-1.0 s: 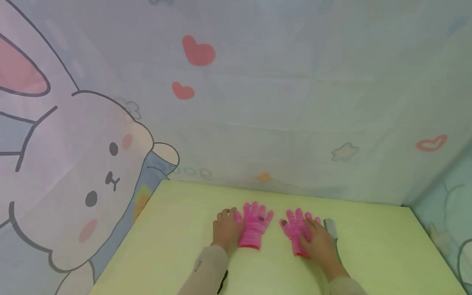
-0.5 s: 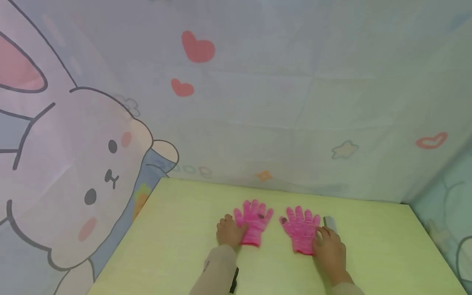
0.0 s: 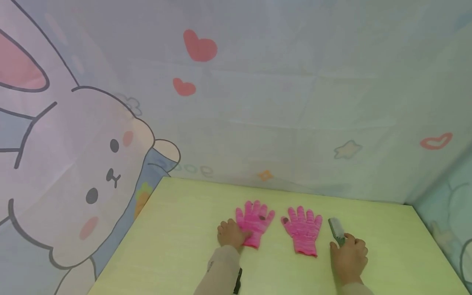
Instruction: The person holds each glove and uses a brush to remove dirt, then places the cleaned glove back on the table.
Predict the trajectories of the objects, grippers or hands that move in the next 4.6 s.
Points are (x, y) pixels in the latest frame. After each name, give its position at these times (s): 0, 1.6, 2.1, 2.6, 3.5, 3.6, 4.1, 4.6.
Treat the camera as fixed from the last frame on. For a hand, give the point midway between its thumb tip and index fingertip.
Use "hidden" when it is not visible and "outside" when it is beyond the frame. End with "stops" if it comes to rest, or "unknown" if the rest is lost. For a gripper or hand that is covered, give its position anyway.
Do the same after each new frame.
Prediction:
pink knit glove: (254, 224) hidden (253, 237) (250, 235) (249, 226) (250, 224) (257, 218) (259, 220)
green brush with white bristles: (340, 240) (341, 246) (338, 250) (337, 250) (306, 232) (299, 230) (288, 224) (265, 231)
right hand: (332, 233) (329, 243) (329, 243) (333, 242) (308, 222) (302, 222) (291, 212) (279, 216)

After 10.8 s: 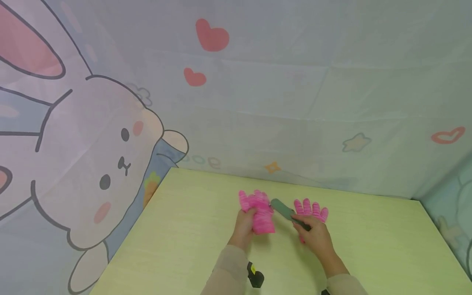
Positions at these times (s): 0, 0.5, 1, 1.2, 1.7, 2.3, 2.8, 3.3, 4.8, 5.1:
pink knit glove: (260, 211) (258, 213) (258, 214) (258, 215) (256, 215) (259, 217) (269, 223) (271, 223) (272, 223) (272, 230)
green brush with white bristles: (290, 214) (289, 219) (289, 222) (289, 225) (291, 226) (291, 214) (291, 208) (291, 214) (295, 218) (292, 218)
left hand: (253, 203) (251, 205) (251, 206) (251, 206) (249, 207) (253, 208) (263, 213) unknown
right hand: (287, 216) (286, 219) (287, 222) (287, 223) (290, 225) (288, 218) (276, 212) (274, 207) (283, 207) (279, 208)

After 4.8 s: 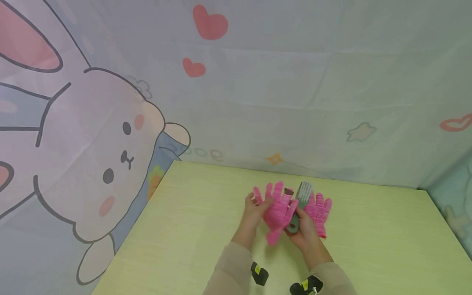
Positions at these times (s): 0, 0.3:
left hand: (263, 192) (274, 199)

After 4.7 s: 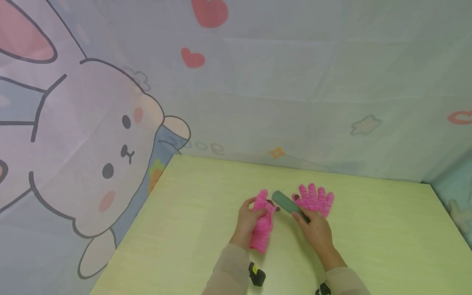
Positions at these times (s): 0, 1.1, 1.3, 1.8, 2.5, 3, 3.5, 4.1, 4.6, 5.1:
pink knit glove: (263, 222) (262, 220) (262, 220) (261, 220) (261, 220) (261, 220) (259, 220) (257, 219) (256, 206) (258, 207)
green brush with white bristles: (291, 206) (289, 208) (289, 209) (289, 209) (289, 209) (290, 208) (290, 208) (303, 208) (314, 210) (316, 209)
left hand: (259, 200) (256, 199) (255, 199) (254, 199) (254, 199) (255, 200) (253, 200) (250, 197) (247, 189) (247, 189)
right hand: (291, 206) (289, 208) (289, 208) (289, 208) (289, 208) (290, 208) (290, 208) (302, 208) (314, 210) (317, 210)

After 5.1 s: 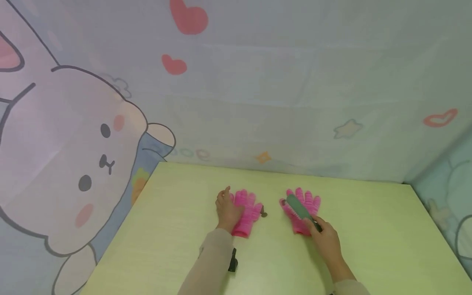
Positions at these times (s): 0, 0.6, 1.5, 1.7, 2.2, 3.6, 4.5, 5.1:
pink knit glove: (303, 211) (303, 211) (300, 208) (299, 210) (289, 222) (299, 215) (294, 219) (290, 222)
green brush with white bristles: (303, 212) (305, 215) (300, 210) (309, 207) (296, 213) (313, 210) (304, 211) (297, 212)
left hand: (235, 195) (243, 209) (258, 212) (274, 216) (282, 210) (283, 212) (286, 221) (275, 207)
right hand: (303, 213) (304, 218) (294, 218) (295, 216) (285, 221) (305, 219) unknown

